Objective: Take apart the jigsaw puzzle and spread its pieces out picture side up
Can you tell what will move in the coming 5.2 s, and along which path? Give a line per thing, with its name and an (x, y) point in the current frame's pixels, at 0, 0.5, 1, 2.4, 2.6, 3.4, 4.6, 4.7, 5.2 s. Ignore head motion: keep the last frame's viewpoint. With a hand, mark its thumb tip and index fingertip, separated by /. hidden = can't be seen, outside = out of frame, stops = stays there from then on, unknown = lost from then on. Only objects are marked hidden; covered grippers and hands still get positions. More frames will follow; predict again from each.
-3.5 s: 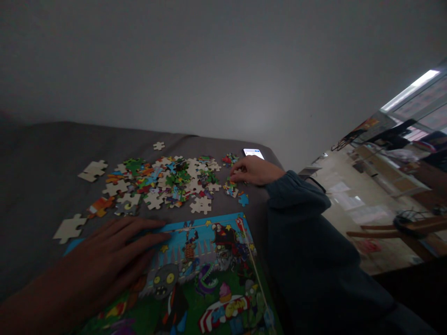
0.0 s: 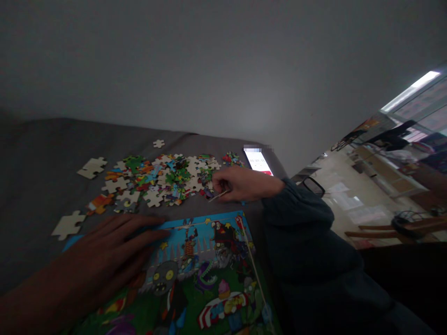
dark green jigsaw piece: hidden (214, 185) (224, 185) (232, 191) (232, 191) (232, 191) hidden hidden hidden
blue jigsaw piece: hidden hidden hidden (212, 161) (222, 164) hidden (220, 163) stops
right hand: (220, 200)/(221, 195) (215, 190)/(213, 181) (228, 182)/(221, 183) (215, 160)/(213, 163) (222, 156)/(220, 163) (211, 164)/(210, 164) (223, 160)/(215, 157) (224, 160)/(217, 157) (220, 175)/(217, 171)

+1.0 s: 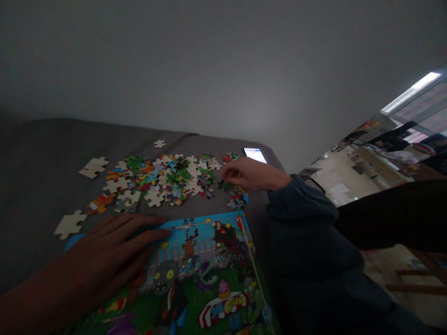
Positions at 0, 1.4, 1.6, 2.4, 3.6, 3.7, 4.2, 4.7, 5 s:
dark green jigsaw piece: (225, 185) (233, 191) (233, 191) (233, 191) hidden hidden hidden hidden hidden
blue jigsaw piece: hidden (213, 161) (222, 164) hidden (220, 164) (220, 164) (220, 164) hidden hidden
jigsaw piece with pale back: hidden (217, 173) (217, 173) (217, 173) (217, 173) (217, 173) (218, 174) (224, 165) (231, 161)
right hand: (229, 182)/(222, 183) (216, 160)/(214, 163) (222, 156)/(221, 163) (212, 164)/(210, 164) (224, 161)/(216, 157) (225, 160)/(218, 157) (220, 175)/(218, 172) (226, 170)/(229, 172) (230, 165)/(232, 165)

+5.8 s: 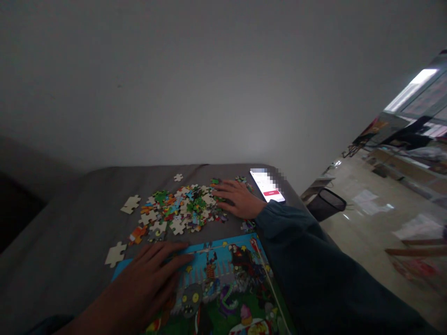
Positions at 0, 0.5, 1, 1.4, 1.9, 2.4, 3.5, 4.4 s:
green jigsaw piece: hidden (221, 199) (225, 202) (223, 210) (223, 210) hidden hidden hidden
left hand: (174, 271)/(195, 258) (173, 273)/(194, 261) (174, 273)/(195, 261) (174, 272)/(194, 261) (174, 273)/(195, 261) (172, 273)/(195, 261) (170, 285)/(190, 268) (175, 287)/(187, 268)
right hand: (219, 203)/(212, 192) (221, 201)/(217, 188) (223, 195)/(221, 189) (225, 196)/(226, 196) (226, 216)/(224, 206) (227, 210)/(226, 200) (209, 224)/(200, 203) (168, 205)/(174, 186)

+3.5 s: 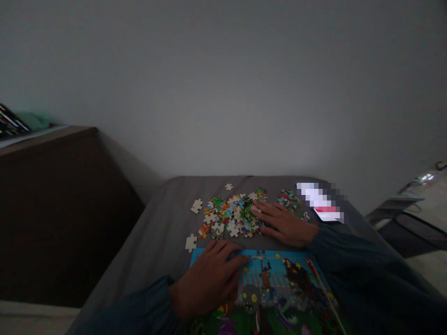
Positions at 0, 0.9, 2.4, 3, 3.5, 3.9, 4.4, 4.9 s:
jigsaw piece with pale back: (228, 187) (228, 187) (228, 187) (243, 179) (256, 182) hidden hidden hidden
green patterned jigsaw piece: hidden hidden hidden hidden (246, 194) (247, 195) (249, 190) (255, 187)
right hand: (261, 228)/(251, 208) (225, 207)/(226, 191) (233, 202)/(230, 192) (240, 183)/(242, 188) (251, 182)/(250, 185) (249, 196)/(245, 191) (253, 192)/(249, 187) (258, 196)/(257, 191)

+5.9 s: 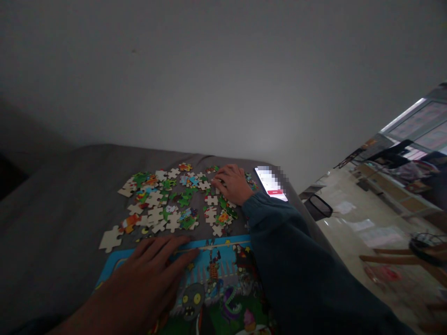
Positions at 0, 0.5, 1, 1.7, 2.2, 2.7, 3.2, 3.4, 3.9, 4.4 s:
jigsaw piece with pale back: hidden hidden (233, 202) (233, 202) (233, 202) (233, 202) (233, 202) (234, 202) (235, 199) (237, 189)
right hand: (212, 181)/(214, 181) (204, 190)/(204, 186) (227, 177)/(226, 177) (227, 190)/(221, 177) (223, 193)/(220, 187) (216, 208)/(218, 198) (220, 191)/(221, 191) (233, 209)/(234, 201) (236, 204)/(229, 196) (234, 183)/(232, 184)

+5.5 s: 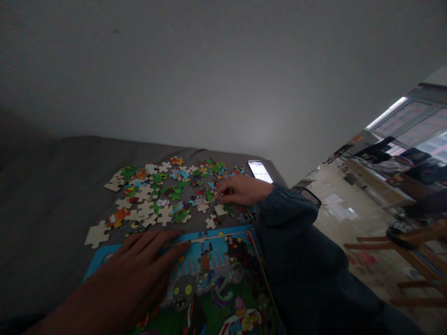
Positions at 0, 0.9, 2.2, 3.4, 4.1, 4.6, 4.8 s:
green jigsaw piece with pale back: (210, 222) (210, 222) (212, 223) (210, 212) (210, 218) stops
jigsaw piece with pale back: (203, 207) (203, 207) (203, 207) (203, 207) (202, 202) (205, 192) (204, 191)
right hand: (220, 203)/(218, 204) (220, 203)/(219, 197) (213, 240)/(209, 225) (213, 218)/(211, 214) (204, 207)/(193, 191) (212, 193)/(201, 185) (210, 191)/(204, 191)

